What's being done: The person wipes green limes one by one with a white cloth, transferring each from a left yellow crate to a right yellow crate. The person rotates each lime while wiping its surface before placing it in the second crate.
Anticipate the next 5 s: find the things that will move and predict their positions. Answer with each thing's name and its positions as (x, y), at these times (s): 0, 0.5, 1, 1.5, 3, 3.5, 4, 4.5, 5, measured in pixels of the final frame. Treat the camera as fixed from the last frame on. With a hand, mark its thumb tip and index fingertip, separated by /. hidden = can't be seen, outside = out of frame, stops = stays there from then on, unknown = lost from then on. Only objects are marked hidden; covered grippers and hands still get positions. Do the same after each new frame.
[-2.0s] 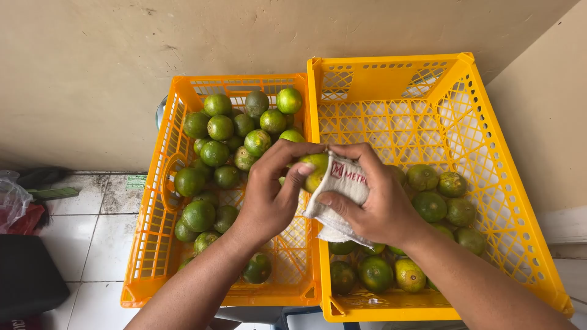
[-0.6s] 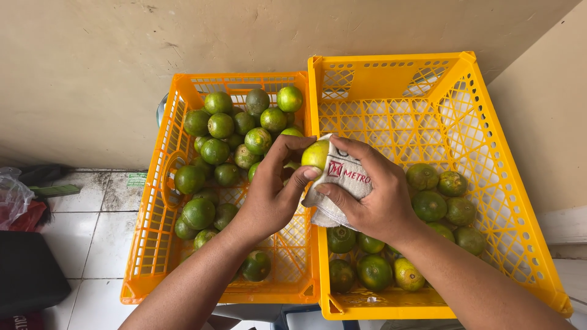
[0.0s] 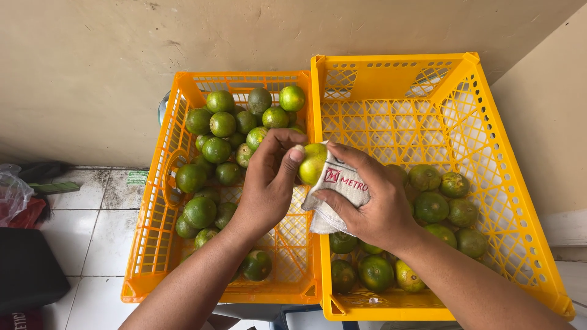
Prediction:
yellow-green lime: (315, 163) (321, 154) (317, 160) (321, 163) (260, 114) (299, 131) (335, 154) (365, 152) (366, 179)
white printed cloth: (336, 189) (343, 182) (339, 182) (340, 190) (312, 179) (316, 199) (333, 213) stops
left hand: (293, 145)/(306, 142) (304, 154)/(316, 130) (297, 153)/(318, 138) (297, 153)/(312, 138) (241, 128)/(246, 104) (287, 140)/(285, 108) (328, 169)/(327, 133) (354, 194)/(343, 161) (338, 196)/(330, 194)
right hand: (323, 188)/(330, 142) (331, 181)/(342, 135) (325, 183)/(323, 150) (330, 188)/(337, 137) (295, 236)/(290, 214) (319, 198)/(310, 182) (338, 163)/(334, 137) (363, 160)/(366, 137) (364, 174)/(366, 164)

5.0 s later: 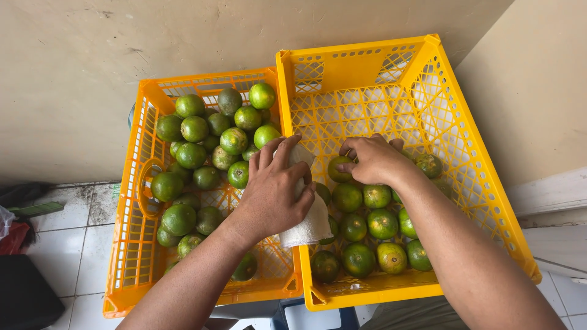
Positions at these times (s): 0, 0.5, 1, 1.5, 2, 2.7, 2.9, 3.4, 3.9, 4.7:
white printed cloth: (310, 209) (310, 209) (310, 209) (298, 208) (302, 217) (288, 194) (280, 186) (308, 160) (279, 159) (286, 161)
green lime: (240, 174) (240, 174) (243, 174) (245, 174) (246, 171) (232, 142) (229, 135) (256, 135) (265, 159) (270, 149)
left hand: (311, 189)/(305, 187) (311, 188)/(310, 181) (278, 147)/(285, 146) (244, 170)/(232, 161) (241, 179)/(225, 154) (253, 138)/(230, 136) (245, 121)/(232, 124) (240, 127)/(257, 116) (268, 153)/(283, 133) (276, 155)/(274, 132)
right hand: (339, 164)/(342, 153) (338, 164)/(341, 152) (327, 150)/(324, 135) (266, 169)/(258, 147) (266, 190)/(259, 168) (280, 158)/(287, 146) (252, 201)/(290, 148) (316, 161)/(307, 131) (302, 161)/(265, 132) (287, 173)/(274, 135)

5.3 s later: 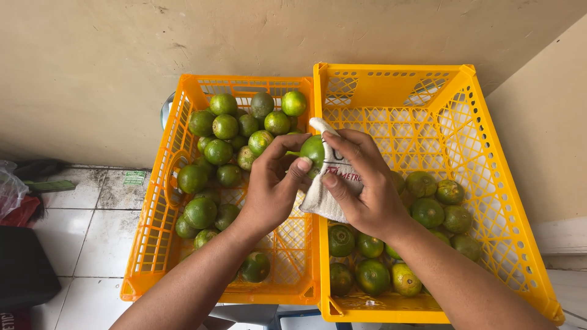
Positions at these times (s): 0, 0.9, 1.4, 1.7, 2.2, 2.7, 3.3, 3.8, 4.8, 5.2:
white printed cloth: (328, 179) (330, 175) (329, 175) (329, 185) (327, 186) (332, 185) (330, 185) (332, 186) (331, 186) (331, 191)
left hand: (308, 161)/(309, 137) (294, 150)/(308, 132) (281, 141)/(309, 128) (313, 167)/(309, 126) (311, 162)/(310, 124) (309, 166)/(309, 125) (303, 159)/(306, 131) (299, 157)/(310, 140) (299, 154)/(306, 137) (294, 151)/(301, 123)
right hand: (331, 173)/(326, 130) (321, 180)/(317, 145) (320, 181)/(321, 138) (341, 170)/(337, 125) (335, 168)/(334, 125) (346, 165)/(341, 130) (335, 169)/(329, 133) (336, 171)/(328, 136) (328, 173)/(318, 140) (350, 169)/(346, 142)

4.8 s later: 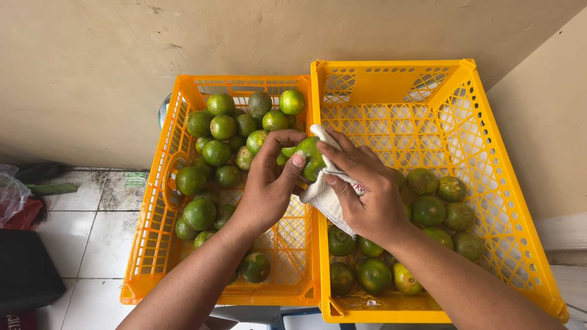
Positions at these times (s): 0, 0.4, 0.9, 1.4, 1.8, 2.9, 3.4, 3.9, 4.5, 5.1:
green lime: (311, 158) (318, 158) (322, 158) (326, 156) (316, 155) (309, 159) (313, 157) (311, 157) (314, 154) (313, 159)
left hand: (297, 153)/(303, 136) (292, 150)/(298, 122) (307, 170)/(316, 134) (321, 174)/(325, 134) (311, 167)/(315, 139) (292, 156)/(309, 135) (301, 160)/(306, 137) (293, 155)/(298, 130) (295, 154)/(308, 127) (300, 160)/(310, 130)
right hand: (326, 172)/(315, 139) (349, 167)/(344, 140) (356, 162)/(344, 135) (352, 166)/(344, 135) (331, 175)/(336, 137) (323, 178)/(326, 135) (324, 175)/(327, 133) (327, 173)/(324, 134) (329, 179)/(332, 134) (326, 178)/(322, 139)

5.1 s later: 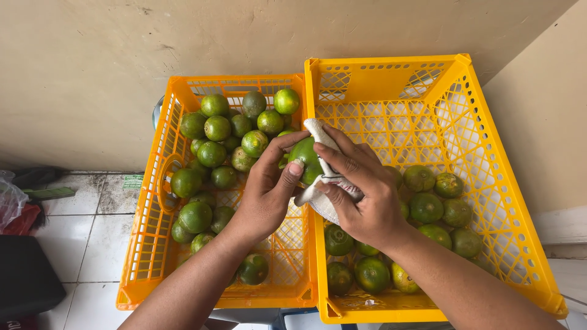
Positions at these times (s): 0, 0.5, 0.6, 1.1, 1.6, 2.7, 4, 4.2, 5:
white printed cloth: (327, 180) (330, 179) (331, 179) (330, 180) (331, 181) (330, 182) (328, 198) (327, 197) (330, 182)
left hand: (294, 159)/(304, 129) (295, 162)/(297, 135) (301, 166)/(304, 139) (294, 160)/(302, 129) (298, 163)/(304, 137) (293, 161)/(299, 139) (308, 176)/(319, 135) (308, 173)/(309, 133) (301, 163)/(307, 133)
right hand: (319, 178)/(314, 139) (318, 179)/(323, 128) (319, 179)/(325, 129) (319, 175)/(316, 135) (312, 182)/(313, 134) (312, 185)/(312, 133) (337, 170)/(327, 128) (337, 168)/(331, 123) (316, 181)/(318, 130)

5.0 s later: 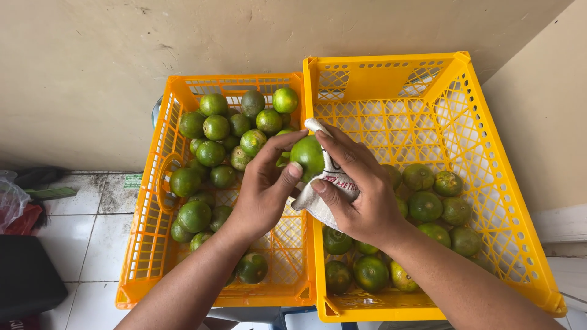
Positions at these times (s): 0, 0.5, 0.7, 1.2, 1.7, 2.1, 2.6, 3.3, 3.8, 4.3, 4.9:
left hand: (298, 162)/(305, 131) (291, 158)/(300, 132) (306, 172)/(320, 138) (303, 163)/(303, 150) (305, 167)/(307, 140) (300, 159)/(305, 125) (306, 168)/(303, 126) (302, 166)/(305, 132) (306, 164)/(310, 133) (306, 169)/(313, 131) (308, 172)/(311, 134)
right hand: (314, 180)/(315, 128) (312, 180)/(307, 133) (333, 169)/(329, 123) (326, 173)/(332, 121) (314, 179)/(319, 127) (330, 169)/(337, 121) (330, 168)/(322, 126) (333, 168)/(323, 130) (329, 168)/(319, 131) (319, 175)/(322, 133) (342, 160)/(328, 125)

